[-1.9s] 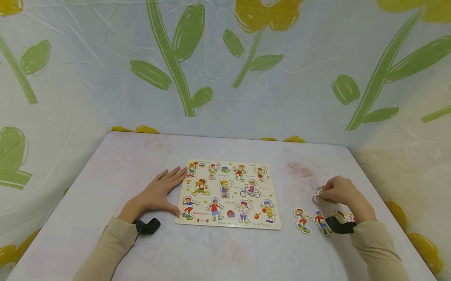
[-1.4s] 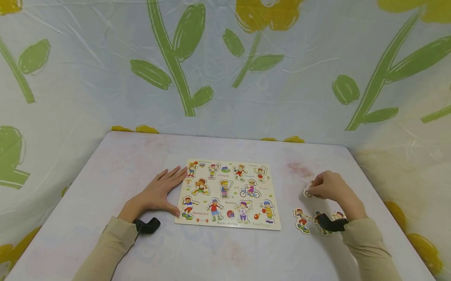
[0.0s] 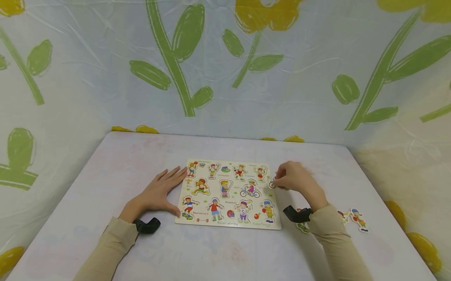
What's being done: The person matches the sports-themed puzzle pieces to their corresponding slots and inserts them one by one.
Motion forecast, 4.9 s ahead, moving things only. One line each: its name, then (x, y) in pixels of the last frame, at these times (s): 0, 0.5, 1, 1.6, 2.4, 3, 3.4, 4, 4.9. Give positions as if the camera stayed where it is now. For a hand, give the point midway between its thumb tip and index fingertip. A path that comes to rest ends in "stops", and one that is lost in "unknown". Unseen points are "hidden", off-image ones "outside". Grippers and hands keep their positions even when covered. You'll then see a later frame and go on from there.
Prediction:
cyclist puzzle piece: (278, 182) (265, 183) (255, 186) (251, 189) stops
right hand: (283, 183) (271, 182) (260, 185) (256, 189) (254, 189) (257, 183) (271, 181) (293, 191) (309, 216)

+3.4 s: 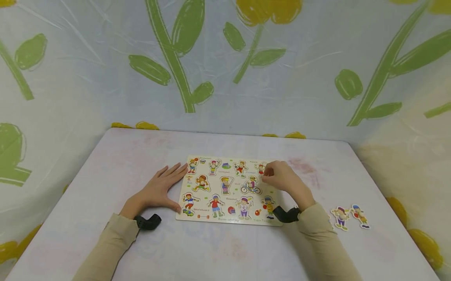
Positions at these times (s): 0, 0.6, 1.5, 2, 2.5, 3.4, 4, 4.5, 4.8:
skateboarder puzzle piece: (302, 218) (302, 218) (302, 218) (302, 217) (301, 216) (286, 205) (268, 197) (249, 194) (238, 192)
right hand: (272, 179) (294, 188) (310, 213) (310, 213) (309, 212) (293, 202) (275, 194) (257, 190) (246, 189)

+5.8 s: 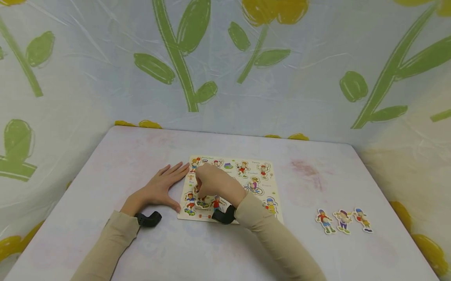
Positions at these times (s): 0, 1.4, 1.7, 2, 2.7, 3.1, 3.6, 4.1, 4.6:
skateboarder puzzle piece: (202, 197) (190, 204) stops
right hand: (209, 194) (198, 200) (199, 202) (200, 202) (227, 196) (253, 193) (288, 193) (320, 202) (333, 220)

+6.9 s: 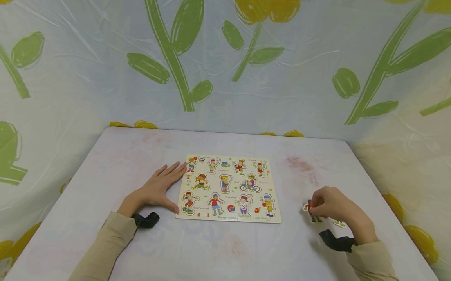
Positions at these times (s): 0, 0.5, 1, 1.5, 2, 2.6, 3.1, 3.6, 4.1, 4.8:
roller skater puzzle piece: (313, 211) (304, 204) (290, 196) (276, 190) (258, 186) (235, 188) (222, 194) (216, 203) stops
right hand: (319, 212) (310, 206) (296, 197) (284, 190) (265, 187) (242, 189) (229, 195) (225, 203) (222, 204) (219, 203)

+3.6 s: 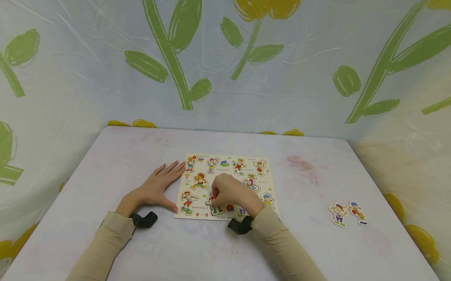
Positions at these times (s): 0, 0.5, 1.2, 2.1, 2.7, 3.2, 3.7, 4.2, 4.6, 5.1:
right hand: (223, 203) (220, 204) (218, 203) (224, 195) (250, 190) (276, 190) (299, 191) (323, 192) (342, 196) (346, 210)

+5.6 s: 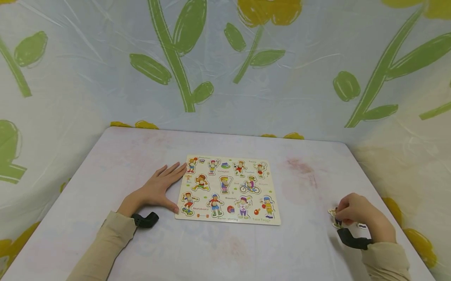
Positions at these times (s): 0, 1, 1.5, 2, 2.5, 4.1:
baseball player puzzle piece: (337, 217) (334, 215) (324, 208) (309, 198) (291, 191) (245, 202)
right hand: (344, 216) (342, 213) (332, 207) (316, 199) (298, 191) (255, 202)

